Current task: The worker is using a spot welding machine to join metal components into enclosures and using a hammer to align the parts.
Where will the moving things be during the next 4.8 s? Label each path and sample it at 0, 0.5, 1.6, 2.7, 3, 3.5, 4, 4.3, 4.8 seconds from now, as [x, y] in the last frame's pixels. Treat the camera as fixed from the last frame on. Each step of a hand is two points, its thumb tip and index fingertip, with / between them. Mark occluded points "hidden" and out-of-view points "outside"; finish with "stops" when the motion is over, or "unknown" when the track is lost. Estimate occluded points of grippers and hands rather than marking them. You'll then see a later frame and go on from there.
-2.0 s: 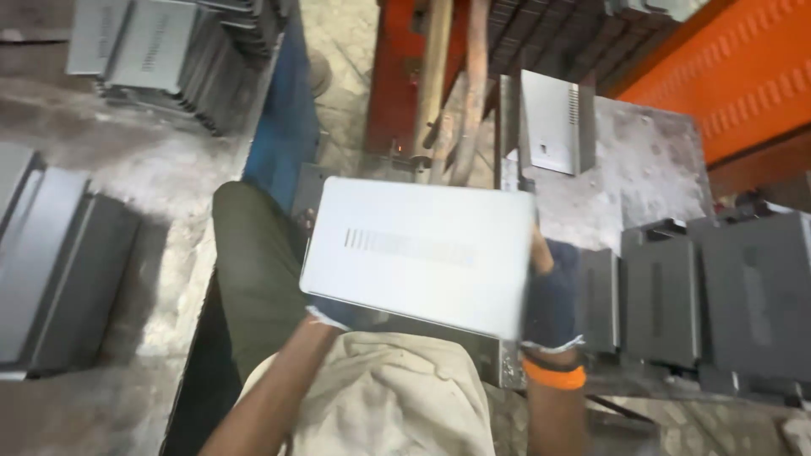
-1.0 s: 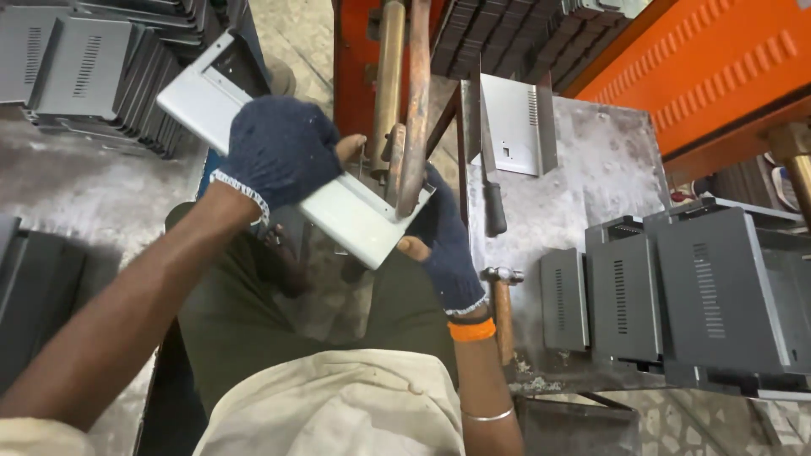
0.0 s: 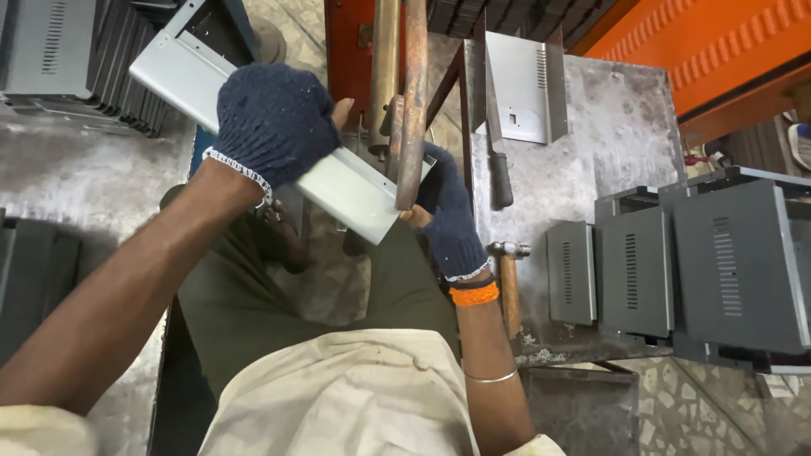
grey metal enclosure with vented ends: [279, 127] [279, 129] [304, 105] [335, 274] [526, 410] outside outside outside outside
left hand: [352, 107]/[315, 134] [352, 109]/[319, 132] [366, 89]/[341, 102] [398, 222]/[350, 243] [535, 391]/[498, 381] [712, 409]/[789, 377] [750, 333]/outside [710, 308]/outside [719, 317]/outside
right hand: [399, 202]/[418, 147] [399, 200]/[413, 154] [465, 155]/[427, 137] [510, 252]/[463, 201] [681, 287]/[589, 288] outside outside outside [528, 290]/[583, 314]

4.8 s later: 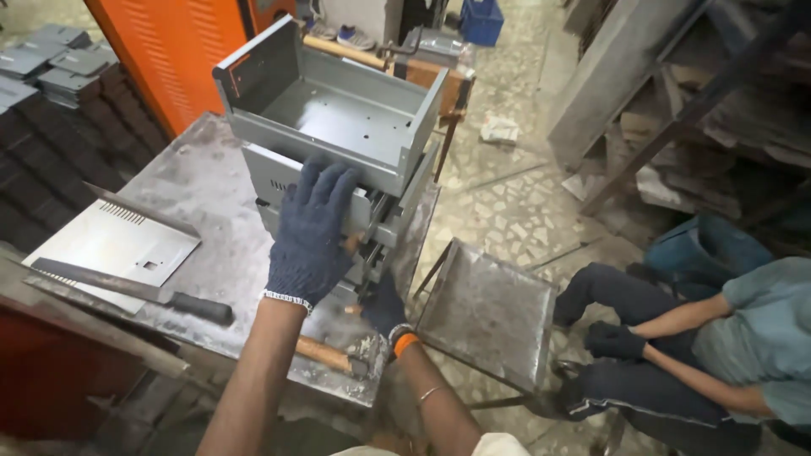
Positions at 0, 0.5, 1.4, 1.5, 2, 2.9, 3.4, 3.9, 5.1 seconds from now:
left hand: [358, 239]/[350, 174] [360, 231]/[349, 166] outside outside outside outside unknown
right hand: [347, 309]/[389, 266] [346, 311]/[378, 279] [358, 306]/[385, 277] [366, 300]/[384, 285] outside outside outside outside outside

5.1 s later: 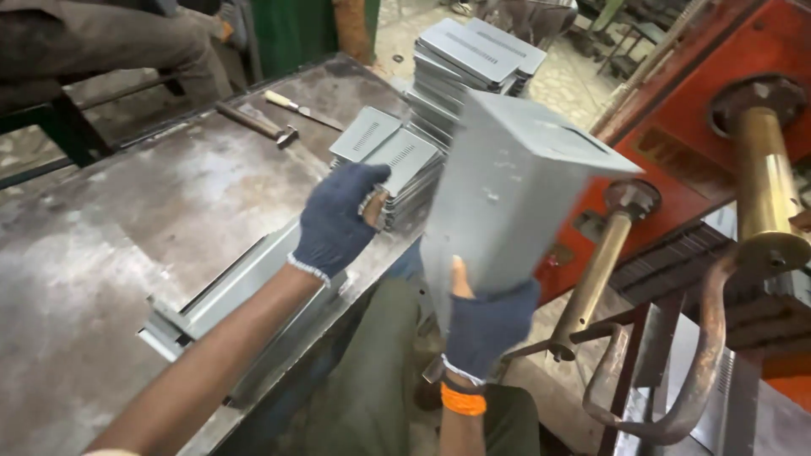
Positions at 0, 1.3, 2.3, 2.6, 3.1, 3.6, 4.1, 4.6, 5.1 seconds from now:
grey bent metal chassis with holes: [513, 196] outside outside outside outside outside [729, 423] [731, 418] [741, 439]
vented metal end panel: [403, 158] [379, 281] [482, 401] [523, 412] [522, 403] [568, 383] [581, 357] [580, 354] [585, 374]
left hand: [379, 194]/[383, 172] [393, 293]/[414, 286] [468, 396]/[476, 421] [510, 394]/[523, 419] [521, 386]/[532, 409] outside/[554, 365] outside/[553, 336] outside/[550, 336] outside/[563, 351]
right hand: [451, 260]/[505, 271] outside/[786, 450] outside outside outside outside/[647, 454] [652, 440]/[648, 412] [648, 440]/[653, 412] outside/[662, 432]

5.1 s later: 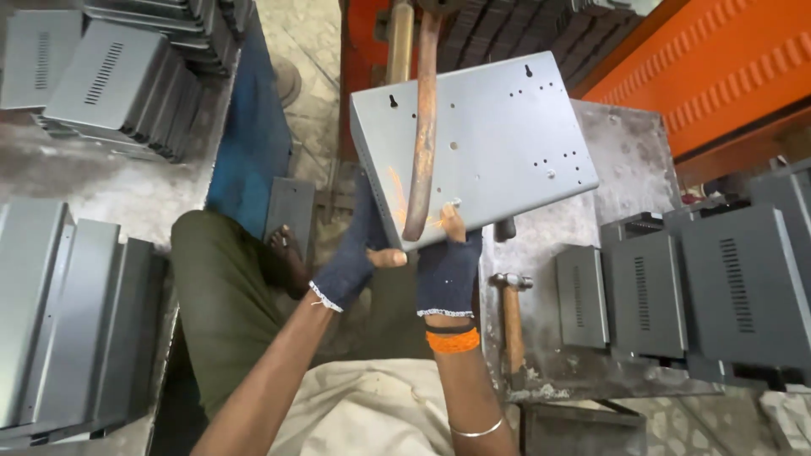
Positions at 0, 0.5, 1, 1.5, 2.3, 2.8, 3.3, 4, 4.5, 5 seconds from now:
grey bent metal chassis with holes: [473, 149] [439, 162] [435, 161] [455, 165] [462, 151] [463, 143] [463, 154] [463, 130] [458, 132] [413, 130]
vented metal end panel: [371, 177] [367, 244] [408, 252] [420, 253] [429, 256] [429, 255] [432, 263] [450, 241] hidden hidden
left hand: [407, 261]/[365, 168] [317, 190]/[326, 171] [333, 208]/[337, 169] [338, 204]/[331, 162] [361, 212]/[377, 194] [357, 217]/[373, 198] [356, 223]/[370, 205] [406, 230]/[388, 176] [376, 237]/[356, 182] [334, 231]/[323, 184]
right hand: [447, 211]/[460, 183] [457, 235]/[459, 205] [486, 207]/[466, 191] [502, 220]/[487, 200] [504, 220]/[492, 199] [503, 219]/[491, 191] [501, 222]/[490, 191] [525, 182]/[509, 173] [513, 194]/[492, 179] [477, 187]/[469, 152]

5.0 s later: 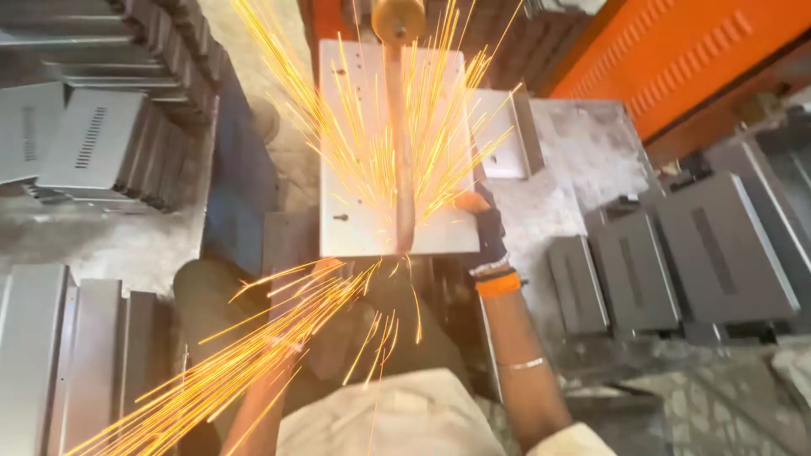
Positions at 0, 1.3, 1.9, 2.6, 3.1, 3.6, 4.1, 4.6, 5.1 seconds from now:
grey bent metal chassis with holes: [397, 149] [419, 209] [394, 251] [398, 258] [365, 207] [367, 195] [389, 226] [406, 259] [467, 220]
vented metal end panel: hidden [366, 263] [351, 291] [355, 301] [336, 264] [339, 258] [366, 269] [356, 274] [375, 235]
ball-peen hammer with wooden handle: [511, 329] [511, 329] [505, 316] [451, 371] [489, 366] [478, 331] [516, 326] [520, 329] [523, 333]
left hand: [335, 253]/[319, 210] [357, 228]/[344, 213] [370, 232]/[339, 236] [361, 234]/[343, 244] [250, 223]/[306, 187] [250, 219]/[302, 194] [335, 200]/[337, 218] [373, 210]/[356, 197] [386, 237]/[377, 180]
right hand: [463, 194]/[452, 163] [448, 240]/[426, 232] [493, 295]/[499, 294] [427, 322]/[439, 296] [463, 326]/[478, 306] [454, 319]/[465, 302] [505, 309]/[504, 292] [419, 208]/[423, 208] [421, 180]/[439, 199]

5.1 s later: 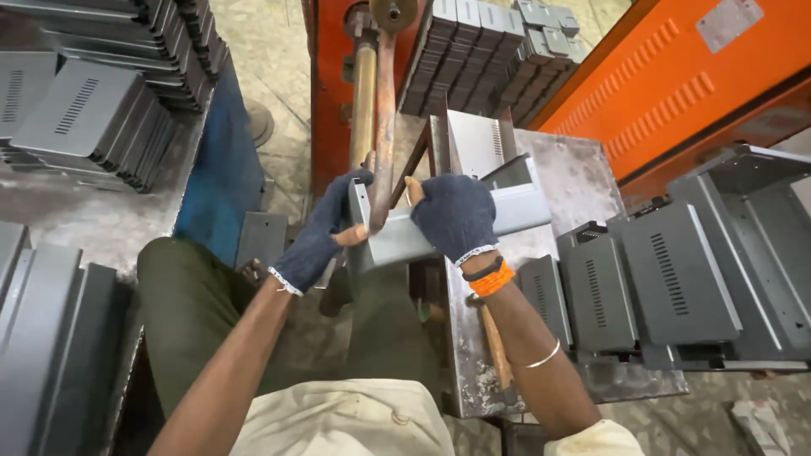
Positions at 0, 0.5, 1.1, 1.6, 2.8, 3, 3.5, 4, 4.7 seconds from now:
grey bent metal chassis with holes: [450, 222] [455, 219] [455, 226] [446, 212] [357, 303] [284, 251] [278, 186] [278, 184] [266, 183]
vented metal end panel: [359, 228] [361, 223] [361, 228] [357, 214] [357, 303] [393, 295] [383, 252] stops
left hand: [370, 230]/[366, 175] [371, 237]/[369, 176] [368, 242]/[368, 182] [369, 224]/[364, 167] [268, 277]/[282, 280] [334, 227]/[305, 242] [348, 182]/[314, 181] [348, 179]/[317, 186] [355, 192]/[330, 195]
right hand: [408, 179]/[424, 200] [413, 178]/[425, 199] [412, 192]/[426, 212] [411, 178]/[423, 193] [452, 280]/[436, 291] [436, 267]/[433, 242] [370, 262]/[394, 200] stops

